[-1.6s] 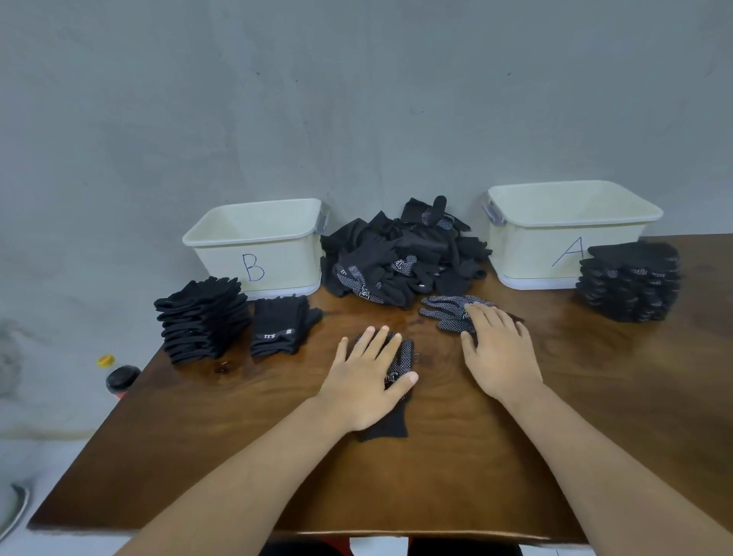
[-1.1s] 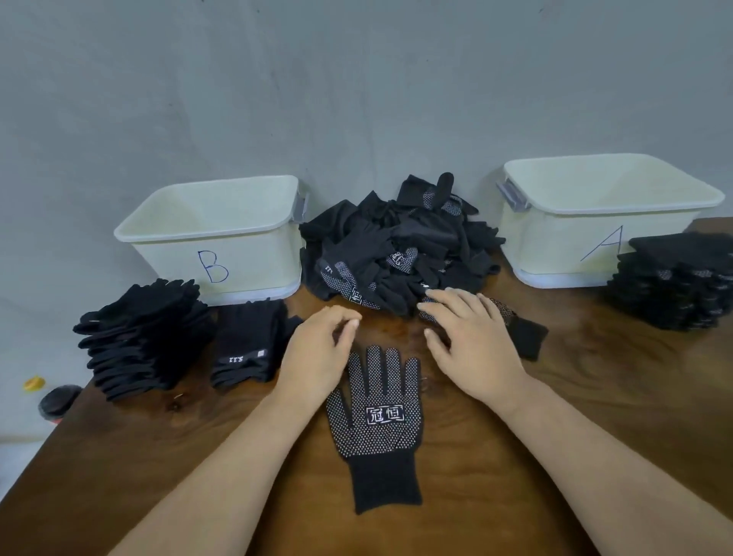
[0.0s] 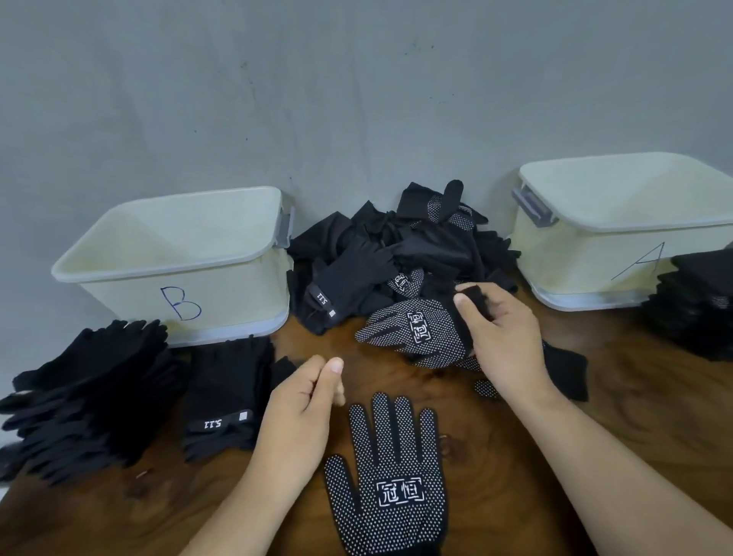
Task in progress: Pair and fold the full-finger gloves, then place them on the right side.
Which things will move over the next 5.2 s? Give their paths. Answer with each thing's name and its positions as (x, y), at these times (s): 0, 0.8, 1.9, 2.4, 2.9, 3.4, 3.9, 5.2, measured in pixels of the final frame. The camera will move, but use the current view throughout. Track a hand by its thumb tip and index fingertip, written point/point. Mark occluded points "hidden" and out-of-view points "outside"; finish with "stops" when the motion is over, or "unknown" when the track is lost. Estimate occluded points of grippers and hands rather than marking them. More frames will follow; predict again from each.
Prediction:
black dotted full-finger glove: hidden hidden hidden hidden hidden hidden (437, 207) (419, 402)
black dotted full-finger glove: (424, 329) (425, 350) stops
black dotted full-finger glove: (410, 283) (416, 247) (430, 307) (430, 307) (430, 307) (430, 307) (430, 307) hidden
left hand: (338, 362)/(338, 401) (355, 372)/(350, 362) (353, 375)/(350, 358) (356, 376)/(352, 358) (356, 374)/(353, 359) (357, 375)/(353, 360) (359, 377)/(353, 360) (338, 365)/(353, 358)
right hand: (462, 293)/(457, 283) (442, 243)/(432, 232) (462, 269)/(448, 244) (464, 245)/(469, 217) (446, 213)/(430, 189) (474, 231)/(459, 207) (459, 224)/(447, 195) (369, 379)/(379, 383)

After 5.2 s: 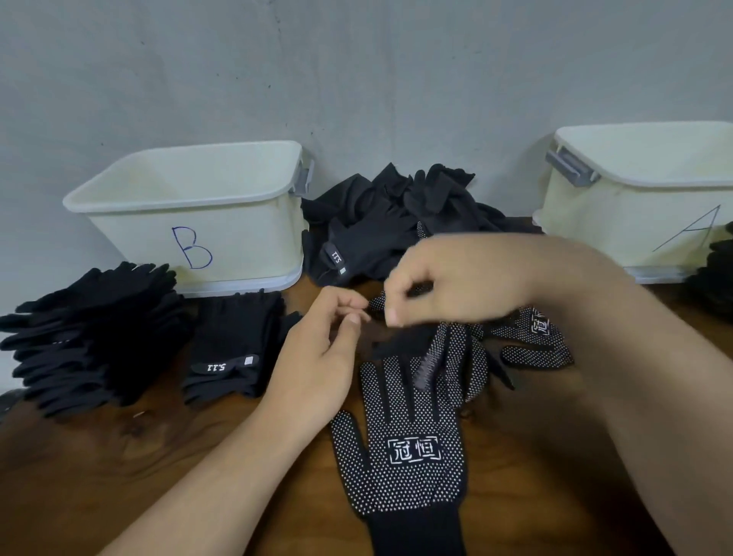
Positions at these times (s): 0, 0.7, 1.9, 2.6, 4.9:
black dotted full-finger glove: (441, 350) (421, 391) (366, 292) (382, 279) hidden
left hand: (353, 312)/(370, 304) (373, 419)/(416, 407) (296, 250)/(296, 316) (313, 274)/(321, 288) unknown
right hand: (387, 322)/(397, 329) (409, 308)/(421, 324) (359, 220)/(380, 258) (400, 214)/(409, 253) unknown

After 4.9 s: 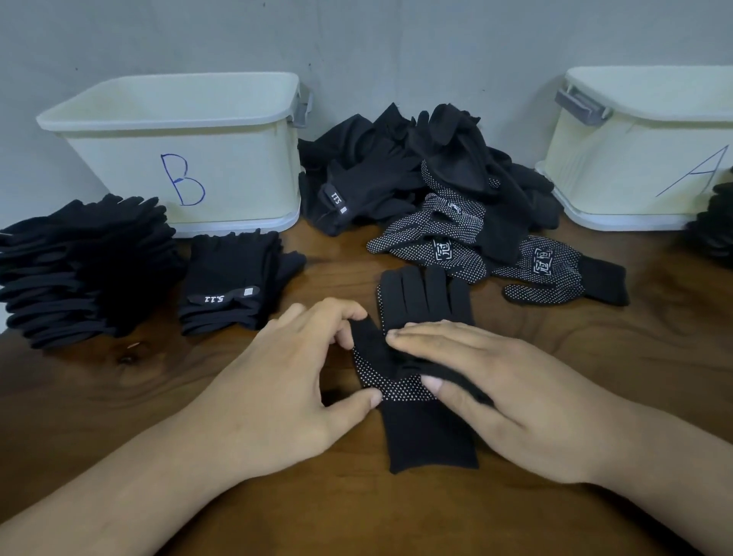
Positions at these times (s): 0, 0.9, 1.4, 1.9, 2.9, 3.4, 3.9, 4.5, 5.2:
black dotted full-finger glove: (415, 395) (415, 395) (415, 395) (415, 395) (415, 395) (420, 386) (430, 393) (424, 374) (416, 368)
black dotted full-finger glove: hidden hidden (425, 373) (423, 372) (423, 372) (421, 371) (429, 381) (425, 364) (416, 356)

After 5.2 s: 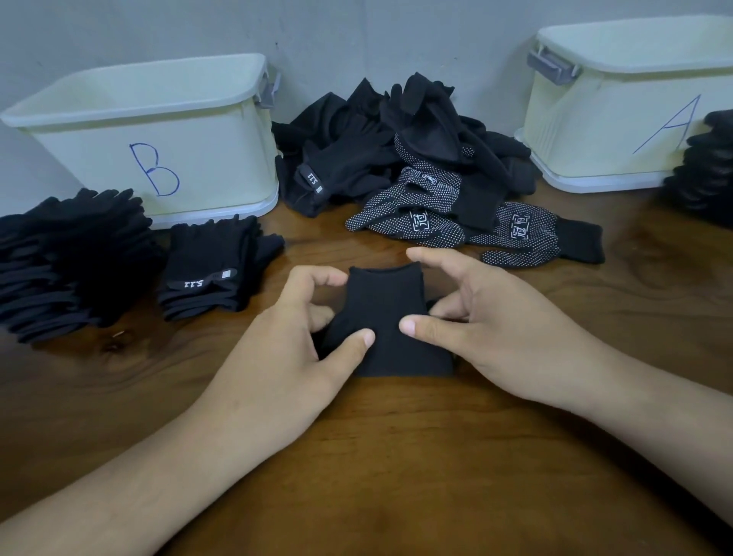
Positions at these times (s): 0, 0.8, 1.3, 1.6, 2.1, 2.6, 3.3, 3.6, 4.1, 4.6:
black dotted full-finger glove: (387, 332) (391, 337) (391, 341) (394, 316) (450, 314) (551, 251) (645, 204) stops
black dotted full-finger glove: (387, 321) (391, 328) (387, 326) (394, 311) (450, 299) (553, 239) (647, 199) stops
left hand: (371, 325)/(350, 273) (357, 319)/(377, 281) (372, 364)/(373, 343) (371, 310)/(380, 283) (380, 275)/(404, 282) (477, 235)/(508, 220) (625, 216)/(603, 195) (631, 218)/(602, 196) (578, 251)/(549, 232) (456, 281)/(447, 254)
right hand: (401, 318)/(405, 237) (426, 321)/(395, 319) (397, 372)/(382, 332) (406, 319)/(394, 311) (440, 250)/(433, 224) (555, 237)/(556, 203) (652, 212)/(655, 188) (667, 207)/(673, 187) (623, 222)/(599, 196) (556, 250)/(532, 238)

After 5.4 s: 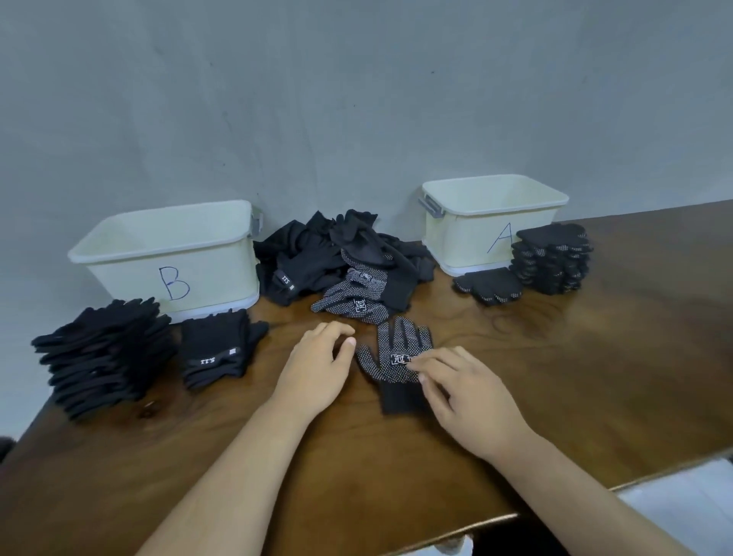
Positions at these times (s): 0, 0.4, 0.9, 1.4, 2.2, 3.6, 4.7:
black dotted full-finger glove: (401, 362) (401, 381) (400, 405) (392, 408) stops
black dotted full-finger glove: (359, 306) (359, 306) (359, 306) (359, 306) (359, 306) (340, 307) (344, 317)
black dotted full-finger glove: (371, 280) (371, 280) (371, 280) (371, 280) (371, 280) (395, 277) (374, 271)
left hand: (351, 339)/(354, 332) (385, 398)/(388, 365) (387, 434)/(394, 377) (378, 436)/(388, 371) (405, 416)/(381, 352) (315, 298)/(314, 296) (328, 310)/(332, 301)
right hand: (423, 373)/(409, 365) (405, 399)/(411, 381) (394, 413)/(401, 347) (404, 408)/(399, 355) (406, 373)/(396, 337) (421, 300)/(430, 278) (382, 272)/(378, 255)

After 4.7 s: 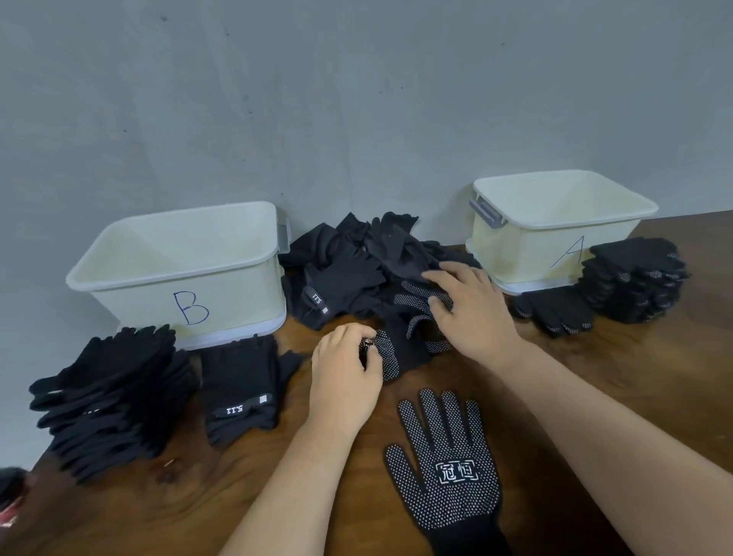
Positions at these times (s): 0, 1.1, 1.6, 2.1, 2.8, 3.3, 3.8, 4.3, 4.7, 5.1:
black dotted full-finger glove: hidden (395, 232) (395, 235) (390, 222) (396, 193) (334, 291) (334, 291) hidden hidden hidden
black dotted full-finger glove: hidden hidden hidden hidden (425, 274) (404, 256) (403, 202) (396, 301) (443, 309) (507, 341)
left hand: (371, 344)/(375, 332) (366, 336)/(349, 301) (365, 336)/(348, 303) (365, 337)/(347, 305) (356, 330)/(343, 303) (349, 325)/(331, 301) (351, 320)/(350, 301) (334, 283)/(348, 276) (419, 241)/(424, 261) (459, 244)/(429, 310)
right hand: (433, 298)/(427, 275) (441, 284)/(428, 256) (416, 235)/(404, 227) (393, 200)/(393, 198) (394, 135)/(391, 133) (424, 258)/(397, 243) (422, 188)/(421, 190) (438, 283)/(412, 286) (428, 251)/(412, 256) (492, 251)/(472, 277)

